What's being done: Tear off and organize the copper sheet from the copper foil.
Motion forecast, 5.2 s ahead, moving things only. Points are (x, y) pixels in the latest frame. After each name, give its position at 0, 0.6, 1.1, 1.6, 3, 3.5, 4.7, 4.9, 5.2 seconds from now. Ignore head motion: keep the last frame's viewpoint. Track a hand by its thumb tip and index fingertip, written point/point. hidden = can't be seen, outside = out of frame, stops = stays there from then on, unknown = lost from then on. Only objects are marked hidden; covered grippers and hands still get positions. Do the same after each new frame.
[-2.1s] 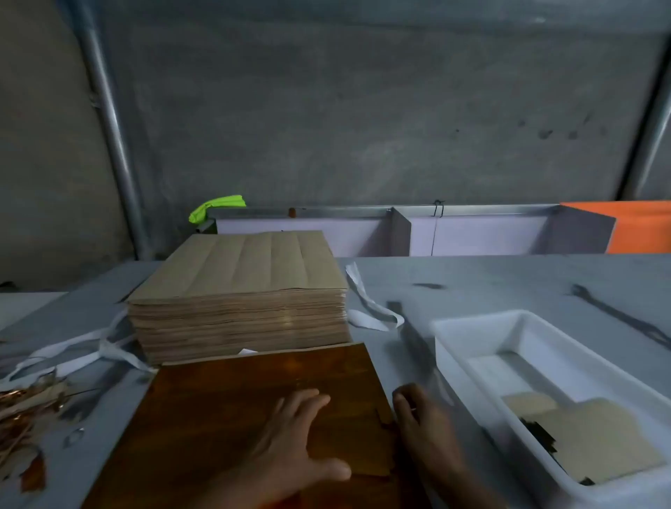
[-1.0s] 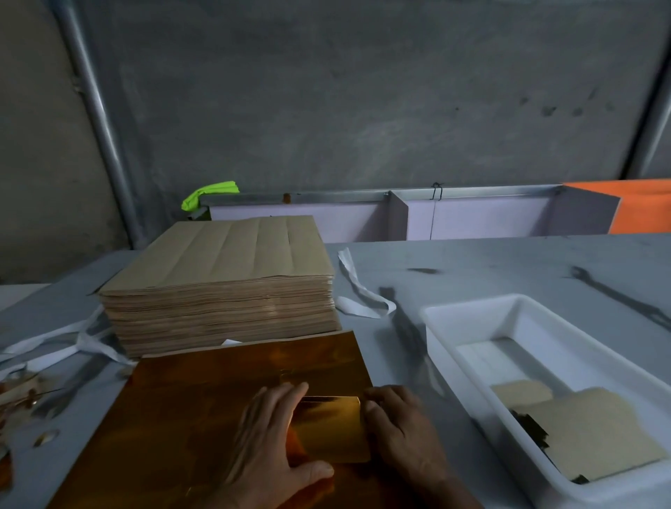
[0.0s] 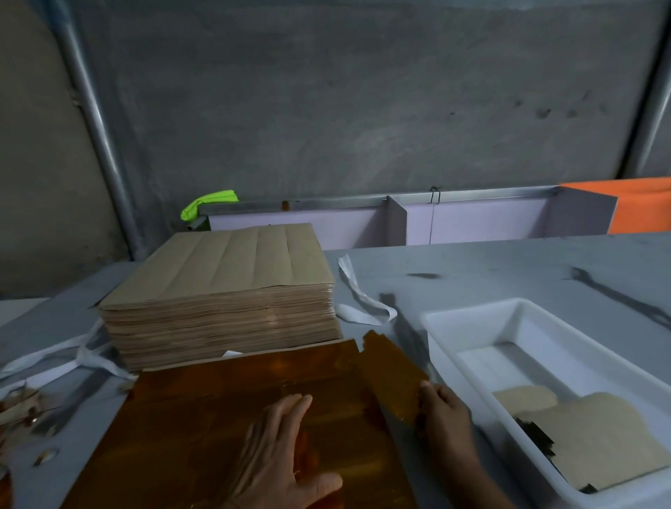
die-cut copper foil piece: (393, 376) (407, 368) stops
die-cut copper foil piece: hidden hidden (332, 396) (337, 394) (310, 393) (309, 392) (316, 390) stops
left hand: (343, 477)/(311, 384) (317, 413)/(292, 366) (308, 403)/(292, 370) (305, 402)/(309, 384) (285, 396)/(274, 367) (286, 398)/(274, 369) (297, 384)/(293, 388) (297, 387)/(299, 395) (294, 382)/(296, 391)
right hand: (420, 385)/(415, 408) (433, 384)/(431, 385) (380, 382)/(372, 395) (380, 382)/(374, 405) (327, 397)/(317, 380) (327, 397)/(317, 379) (331, 397)/(335, 362) (330, 397)/(342, 361) (329, 396)/(346, 357)

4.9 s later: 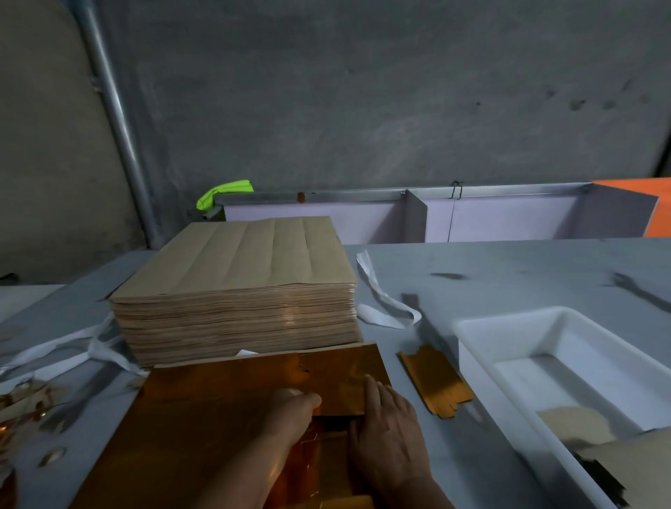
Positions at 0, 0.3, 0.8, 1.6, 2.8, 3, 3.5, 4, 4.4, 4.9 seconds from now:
die-cut copper foil piece: (340, 399) (339, 398) (333, 397) (335, 394) (331, 406) (330, 407) (328, 410) (335, 409) (351, 404) (428, 361)
left hand: (316, 395)/(317, 404) (312, 390)/(314, 400) (299, 383)/(300, 389) (295, 377)/(303, 393) (314, 386)/(301, 388) (317, 384)/(303, 389) (318, 387)/(300, 394) (312, 390)/(304, 394) (305, 387)/(306, 388) (307, 387)/(308, 392)
right hand: (351, 409)/(364, 369) (350, 408)/(369, 365) (351, 412)/(366, 365) (351, 411)/(351, 395) (345, 422)/(344, 427) (346, 425)/(345, 431) (334, 424)/(338, 432) (348, 421)/(354, 434) (386, 411)/(380, 401) (433, 426)/(427, 391)

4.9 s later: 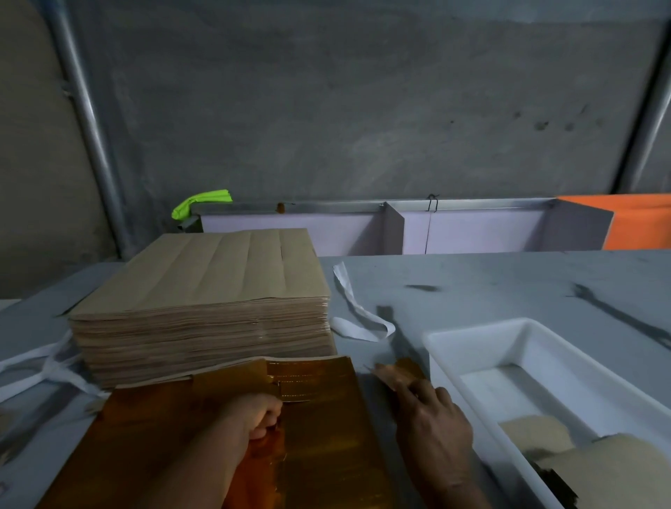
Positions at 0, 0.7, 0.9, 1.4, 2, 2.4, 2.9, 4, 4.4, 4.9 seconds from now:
die-cut copper foil piece: (398, 376) (404, 389) stops
die-cut copper foil piece: hidden (295, 378) (295, 378) (295, 378) (274, 377) (275, 369) (282, 353) (295, 370) (293, 370) (282, 369)
left hand: (278, 405)/(279, 410) (276, 405)/(277, 411) (275, 401)/(275, 408) (243, 371)/(249, 375) (265, 382)/(256, 359) (264, 383)/(258, 360) (261, 351)/(262, 354) (289, 372)/(294, 390) (288, 374)/(293, 392) (268, 370)/(278, 388)
right hand: (404, 441)/(398, 406) (330, 402)/(338, 379) (287, 406)/(297, 381) (287, 398)/(293, 367) (295, 393)/(293, 372) (307, 377)/(298, 381) (312, 369)/(306, 350) (300, 385)/(329, 349) (299, 385)/(328, 349) (307, 379)/(321, 346)

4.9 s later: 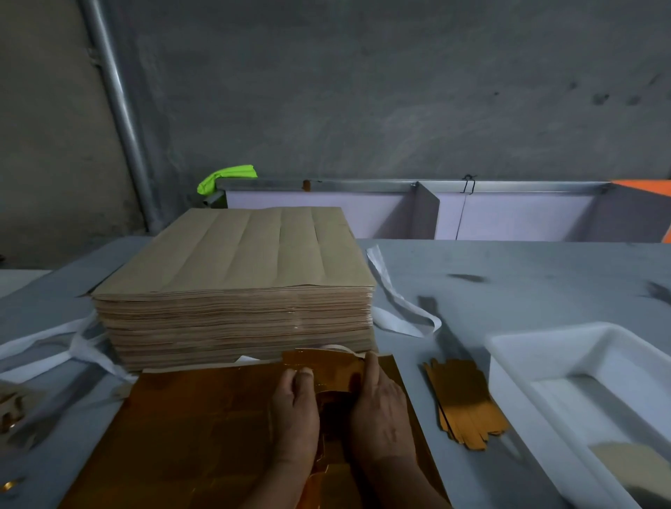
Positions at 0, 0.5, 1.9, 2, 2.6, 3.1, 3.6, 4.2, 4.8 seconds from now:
die-cut copper foil piece: (326, 370) (332, 362) (449, 381) (451, 382) (450, 387) (454, 391) stops
left hand: (306, 366)/(317, 387) (300, 364)/(309, 374) (323, 364)/(332, 388) (322, 363)/(331, 388) (342, 386)/(348, 388) (341, 490)/(332, 432) outside/(359, 463) outside outside
right hand: (349, 378)/(365, 341) (370, 375)/(370, 334) (458, 410)/(460, 391) (459, 413)/(450, 402) (455, 423)/(455, 401) (444, 457)/(431, 452) (444, 470)/(433, 445) (449, 470)/(434, 448) (456, 463)/(443, 459)

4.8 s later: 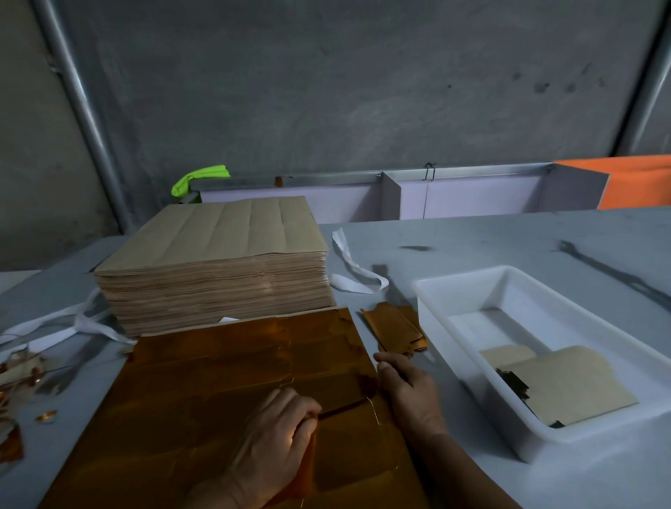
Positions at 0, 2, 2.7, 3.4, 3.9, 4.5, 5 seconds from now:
die-cut copper foil piece: (341, 395) (345, 430) (356, 376) (363, 358) (357, 319) (392, 325) (400, 327)
right hand: (379, 359)/(369, 355) (366, 395)/(369, 405) (384, 365)/(380, 383) (393, 352)/(381, 374) (406, 351)/(391, 362) (402, 351)/(388, 368) (392, 358)/(387, 379)

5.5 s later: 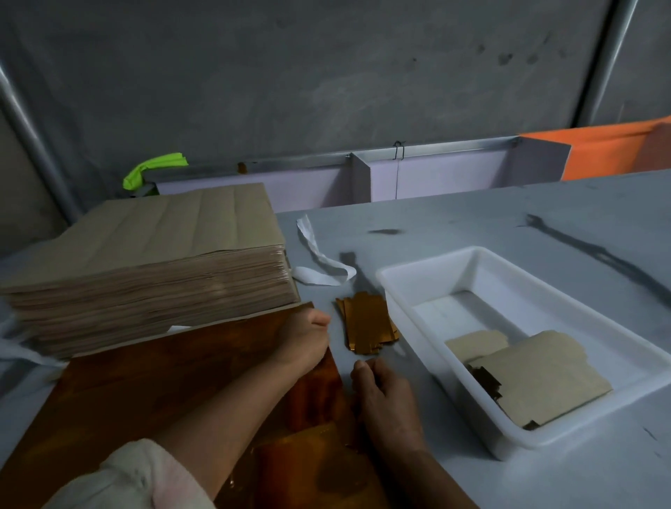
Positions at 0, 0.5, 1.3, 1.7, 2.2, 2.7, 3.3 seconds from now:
copper foil scrap strip: hidden (351, 425) (351, 425) (354, 426) (354, 409) (347, 416) (309, 353)
left hand: (321, 332)/(329, 316) (277, 462)/(290, 441) outside/(323, 483) (323, 462)/(325, 424) (345, 394)/(358, 381) (331, 399)/(349, 374) (305, 374)/(320, 379)

